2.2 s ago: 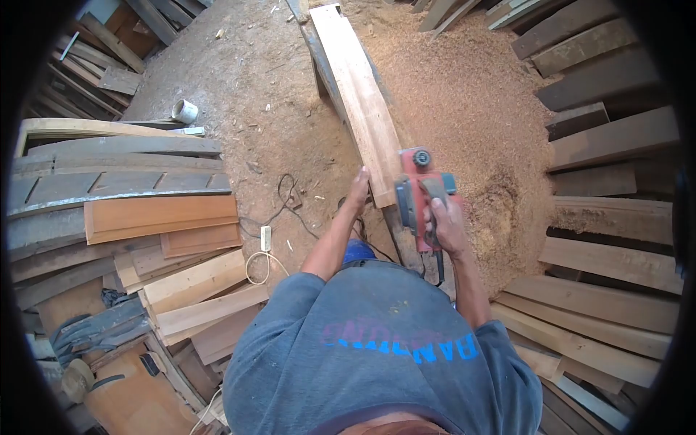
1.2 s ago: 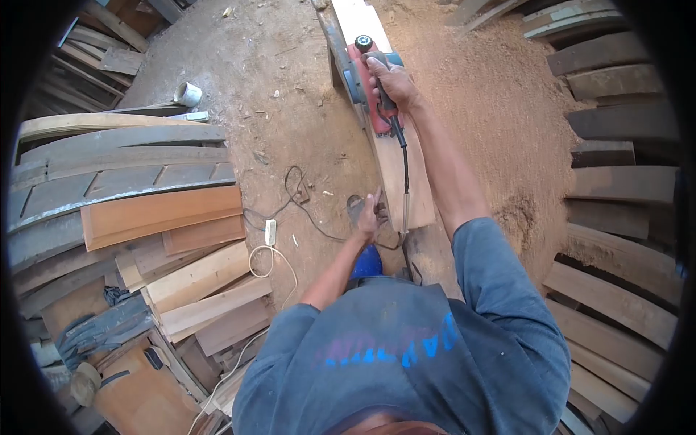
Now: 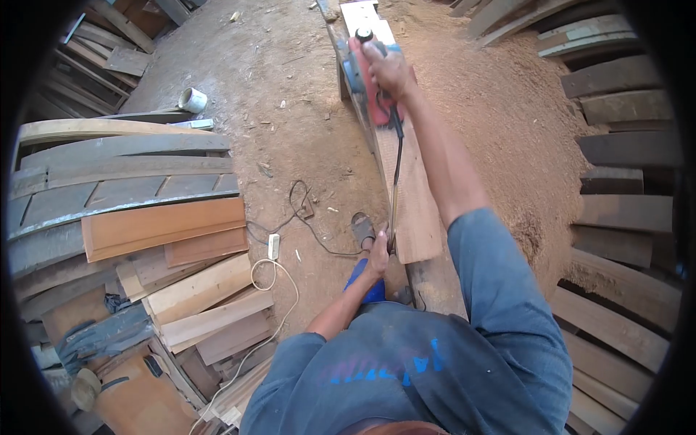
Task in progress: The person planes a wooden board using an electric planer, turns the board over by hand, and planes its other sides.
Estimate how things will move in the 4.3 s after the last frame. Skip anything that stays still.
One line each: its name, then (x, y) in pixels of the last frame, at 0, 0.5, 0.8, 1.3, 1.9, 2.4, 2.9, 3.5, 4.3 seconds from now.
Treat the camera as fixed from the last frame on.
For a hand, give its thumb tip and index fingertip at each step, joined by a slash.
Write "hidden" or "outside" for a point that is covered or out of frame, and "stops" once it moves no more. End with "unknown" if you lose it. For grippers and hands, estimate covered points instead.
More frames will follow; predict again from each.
red electric planer: (373, 76) (406, 153) (431, 279) (409, 161) (391, 106) (422, 286) (402, 147) (424, 291) (414, 290)
left hand: (378, 232)/(379, 219) (376, 230)/(382, 228) (375, 223)/(382, 217) (391, 221)/(397, 212) (394, 224)/(387, 215) (365, 225)/(380, 222) (365, 219)/(371, 218) (412, 245)/(402, 235) (376, 254)/(371, 249)
right hand: (364, 48)/(369, 66) (405, 136)/(401, 148) (430, 300)/(428, 289) (405, 148)/(403, 161) (385, 76)/(388, 96) (420, 307)/(421, 297) (396, 125)/(397, 136) (422, 297)/(420, 291) (413, 313)/(414, 304)

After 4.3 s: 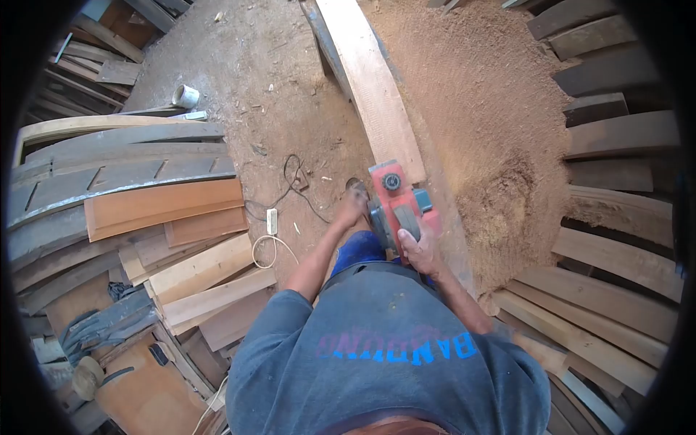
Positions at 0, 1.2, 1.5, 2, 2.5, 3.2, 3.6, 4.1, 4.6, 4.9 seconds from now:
red electric planer: (399, 209) (341, 25) (373, 87) (409, 185) (351, 41) (375, 65) (425, 193) (374, 63) (343, 4) (356, 53)
long pale wooden board: (375, 87) (375, 87) (375, 87) (375, 87) (375, 87) (374, 95) (377, 96) (368, 68) (368, 78) (375, 100)
left hand: (364, 195)/(360, 194) (359, 198)/(359, 196) (358, 198)/(359, 192) (357, 161)/(372, 163) (369, 142)/(359, 136) (360, 132)/(361, 129) (345, 136)/(353, 135) (367, 128)/(360, 123) (369, 130)/(362, 128) (357, 135)/(362, 133)
right hand: (400, 230)/(403, 228) (333, 6)/(332, 13) (367, 74)/(369, 86) (406, 202)/(407, 194) (343, 25)/(345, 39) (369, 50)/(371, 64) (428, 214)/(426, 207) (367, 50)/(369, 64) outside (349, 31)/(352, 47)

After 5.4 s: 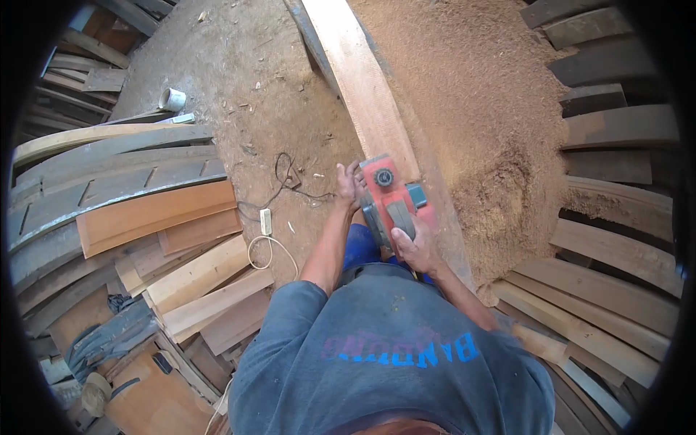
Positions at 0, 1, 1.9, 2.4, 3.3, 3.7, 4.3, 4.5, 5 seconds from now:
red electric planer: (394, 207) (393, 214) (310, 24) outside (393, 173) (331, 26) (340, 18) (372, 68) (418, 161)
left hand: (338, 162)/(363, 160) (356, 180)/(376, 179) (379, 205)/(377, 188) (374, 212)/(384, 206) (369, 210)/(376, 216) (361, 124)/(351, 115) (361, 133)/(352, 129) (354, 128)/(360, 124) (343, 118)/(361, 110)
right hand: (393, 229)/(394, 221) (393, 230)/(394, 227) (303, 2)/(309, 21) outside (388, 189)/(388, 192) (320, 6)/(323, 20) outside/(339, 15) (368, 53)/(371, 71) (416, 177)/(416, 178)

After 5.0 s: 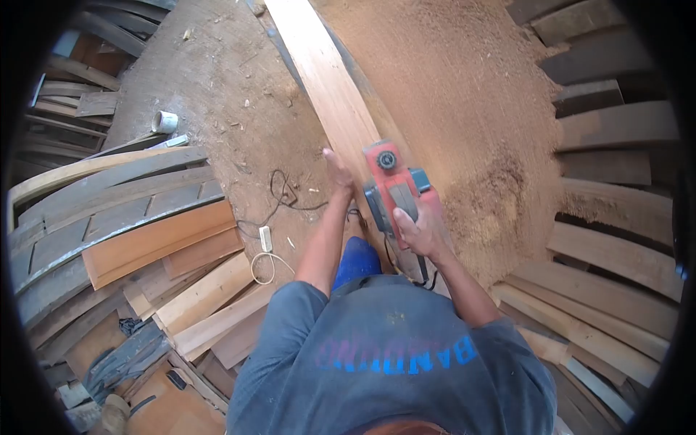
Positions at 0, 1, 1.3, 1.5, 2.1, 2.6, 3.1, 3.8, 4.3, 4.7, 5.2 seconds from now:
red electric planer: (398, 194) (302, 13) (335, 73) (389, 181) (350, 103) (291, 3) (320, 64) (363, 178) (333, 124) (379, 241) (319, 90)
long pale wooden board: (343, 107) (342, 99) (350, 124) (339, 104) (336, 91) (334, 94) (352, 122) (345, 105) stops
left hand: (323, 148)/(343, 136) (345, 162)/(336, 159) (335, 151)/(341, 150) (326, 148)/(341, 139) (325, 150)/(336, 141) (336, 151)/(330, 148) (342, 154)/(338, 148) (321, 169)/(339, 156) (335, 186)/(356, 182) (332, 188)/(361, 184) (331, 192)/(354, 190)
right hand: (395, 212)/(397, 210) outside/(298, 1) (323, 52)/(332, 69) (388, 195)/(389, 177) (342, 93)/(347, 108) outside (310, 42)/(320, 60) (361, 184)/(365, 177) (322, 102)/(333, 120) (377, 264)/(383, 249) (302, 72)/(319, 71)

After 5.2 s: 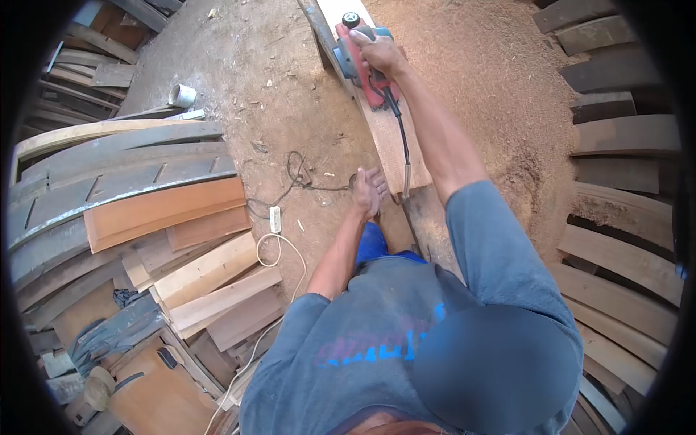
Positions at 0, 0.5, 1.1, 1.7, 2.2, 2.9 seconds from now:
red electric planer: (363, 61) (410, 223) (340, 48) outside (383, 88) (364, 50)
long pale wooden board: (378, 102) (378, 102) (378, 102) (361, 47) (366, 58) (375, 79)
left hand: (359, 166)/(379, 169) (368, 174)/(388, 176) (386, 211)/(390, 203) (375, 114)/(356, 112) (388, 191)/(386, 181) (378, 152)/(369, 144)
right hand: (351, 40)/(364, 44) (409, 246)/(412, 236) (332, 32)/(340, 53) outside (383, 85)/(385, 98) (356, 29)/(366, 44)

